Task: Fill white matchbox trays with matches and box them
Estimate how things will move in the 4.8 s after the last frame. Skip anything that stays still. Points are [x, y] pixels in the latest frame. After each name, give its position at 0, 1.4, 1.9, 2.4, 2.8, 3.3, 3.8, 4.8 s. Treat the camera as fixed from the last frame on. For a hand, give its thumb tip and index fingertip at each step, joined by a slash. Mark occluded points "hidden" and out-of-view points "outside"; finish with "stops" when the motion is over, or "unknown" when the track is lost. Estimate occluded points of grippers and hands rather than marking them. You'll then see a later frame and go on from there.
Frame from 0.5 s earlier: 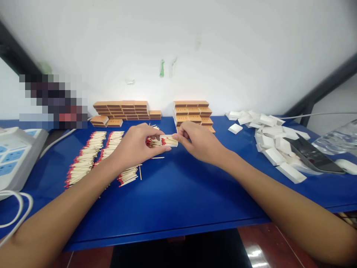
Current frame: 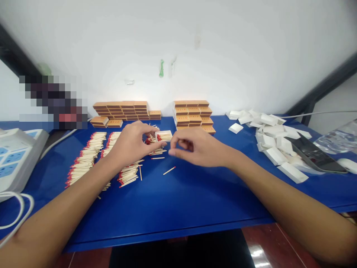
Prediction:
white matchbox tray: [164, 136] [168, 139] [162, 133] [159, 130] [159, 131] [159, 132] [159, 134] [169, 141]
single red-tipped match: [169, 170] [167, 136] hidden hidden hidden hidden hidden hidden
small bunch of red-tipped matches: hidden hidden hidden [154, 161] [156, 161] [154, 164] [162, 151] [168, 139]
left hand: [167, 143]/[160, 136] [169, 146]/[166, 138] [164, 140]/[159, 131] [161, 136]/[155, 129] [161, 137]/[155, 129] [160, 137]/[155, 130] [160, 139]/[156, 130] [170, 149]/[167, 140]
right hand: [168, 154]/[175, 153] [173, 136]/[172, 138] [174, 135]/[174, 135] [162, 160]/[162, 160] [170, 155]/[171, 158] [160, 164]/[162, 164] [169, 148]/[172, 150] [172, 140]/[174, 142]

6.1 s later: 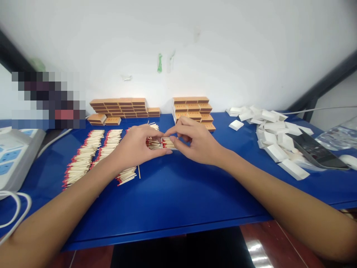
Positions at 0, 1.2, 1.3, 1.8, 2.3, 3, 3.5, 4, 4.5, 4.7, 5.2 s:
white matchbox tray: [170, 143] [156, 130] [156, 130] [157, 130] [156, 130] [157, 130] [157, 131] [157, 131] [158, 132] [164, 139] [170, 143]
small bunch of red-tipped matches: hidden [156, 158] [156, 158] [156, 158] [156, 156] [157, 156] [157, 157] [153, 157] [163, 144] [165, 137] hidden
left hand: [172, 151]/[166, 143] [157, 135]/[152, 129] [156, 135]/[151, 130] [157, 136]/[152, 130] [157, 136]/[152, 130] [158, 137]/[154, 131] [158, 137]/[153, 131] [158, 136]/[154, 128] [159, 139]/[153, 130] [164, 145]/[159, 136] [172, 152]/[167, 143]
right hand: [175, 137]/[167, 140] [160, 154]/[156, 154] [160, 155]/[156, 155] [160, 155]/[155, 154] [164, 153]/[163, 155] [164, 151]/[164, 154] [164, 155]/[167, 157] [160, 156]/[161, 158] [168, 143]/[172, 145] [172, 136]/[175, 137] [171, 139]/[176, 141]

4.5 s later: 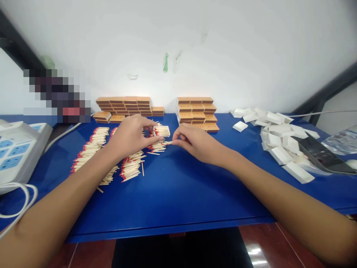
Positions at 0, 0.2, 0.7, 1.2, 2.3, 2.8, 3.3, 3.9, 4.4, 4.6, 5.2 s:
white matchbox tray: [162, 131] [167, 137] [174, 142] [173, 138] [177, 148] [177, 146] [175, 144] [176, 146] [174, 141] stops
small bunch of red-tipped matches: [167, 143] [169, 136] hidden hidden hidden hidden hidden hidden hidden hidden hidden
left hand: [162, 138]/[157, 129] [168, 144]/[163, 135] [176, 150]/[171, 141] [175, 145]/[169, 136] [181, 157]/[170, 150] [180, 154]/[170, 149] [179, 152]/[175, 141] [179, 154]/[174, 144] [177, 150]/[171, 137] [177, 150]/[171, 137] [174, 147]/[169, 136]
right hand: [172, 142]/[176, 143] [176, 135]/[179, 136] [175, 138]/[180, 140] [177, 127]/[180, 129] [179, 140]/[170, 148] [176, 142]/[172, 143] [175, 139]/[179, 141] [176, 141]/[179, 140] [177, 142]/[179, 142] [177, 142]/[180, 143] [175, 138]/[177, 136]

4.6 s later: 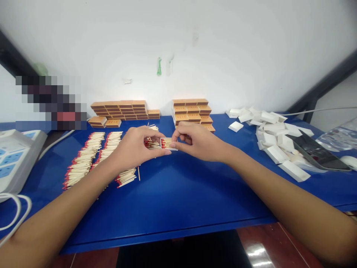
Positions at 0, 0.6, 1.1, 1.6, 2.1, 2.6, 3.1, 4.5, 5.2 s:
white matchbox tray: [170, 144] [168, 142] [169, 145] [162, 136] [157, 131] [157, 131] [157, 132] [167, 142] [167, 142]
small bunch of red-tipped matches: hidden hidden hidden hidden [153, 154] [155, 155] [158, 155] [167, 138] hidden
left hand: [173, 153]/[167, 140] [170, 150]/[165, 139] [171, 153]/[167, 142] [164, 144]/[158, 132] [159, 137]/[153, 132] [159, 137]/[152, 133] [159, 137]/[153, 132] [169, 151]/[163, 139] [169, 150]/[163, 139]
right hand: [173, 145]/[176, 146] [171, 140]/[172, 139] [167, 146]/[170, 140] [172, 137]/[173, 136] [160, 154]/[160, 156] [161, 155]/[163, 155] [164, 153]/[167, 155] [173, 139]/[174, 141] [173, 137]/[175, 139]

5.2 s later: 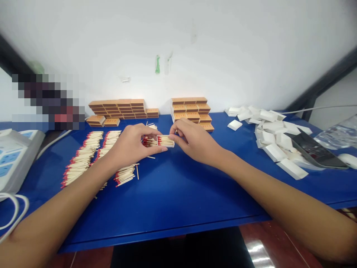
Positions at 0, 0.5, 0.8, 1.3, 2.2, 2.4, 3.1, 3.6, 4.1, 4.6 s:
white matchbox tray: [166, 141] [162, 135] [156, 129] [156, 130] [155, 130] [155, 130] [156, 131] [156, 132] [156, 132] [164, 139]
small bunch of red-tipped matches: hidden hidden hidden hidden [155, 153] [150, 156] [154, 161] [152, 162] [153, 162] [164, 136]
left hand: [167, 149]/[162, 138] [164, 143]/[158, 132] [158, 135]/[150, 129] [158, 136]/[151, 130] [158, 135]/[151, 130] [157, 135]/[150, 130] [158, 136]/[151, 132] [159, 137]/[152, 130] [159, 137]/[152, 131] [166, 146]/[161, 137]
right hand: [171, 136]/[173, 138] [172, 128]/[175, 132] [166, 151]/[167, 152] [163, 147]/[163, 149] [163, 152]/[164, 154] [155, 156]/[158, 157] [157, 159]/[162, 160] [158, 161]/[161, 162] [157, 161]/[161, 162] [170, 136]/[172, 137]

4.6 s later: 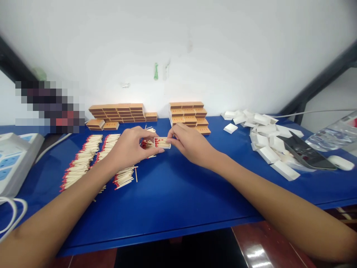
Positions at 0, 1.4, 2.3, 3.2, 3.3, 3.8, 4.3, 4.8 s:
white matchbox tray: [162, 142] [165, 146] [150, 130] [151, 130] [152, 133] [162, 140] [164, 143] [165, 141]
orange matchbox sleeve: [151, 115] [151, 115] [148, 113] [175, 146] [175, 148] [179, 142] [180, 141] [182, 140]
left hand: [165, 149]/[160, 140] [167, 154]/[165, 142] [153, 134]/[146, 129] [154, 135]/[147, 130] [156, 137]/[148, 131] [164, 147]/[159, 138] [166, 151]/[160, 140] [168, 149]/[163, 138]
right hand: [169, 139]/[170, 141] [163, 140]/[166, 144] [155, 118]/[156, 117] [181, 153]/[181, 151] [179, 162]/[177, 150] [180, 152]/[178, 139] [180, 150]/[177, 137] [179, 145]/[175, 132]

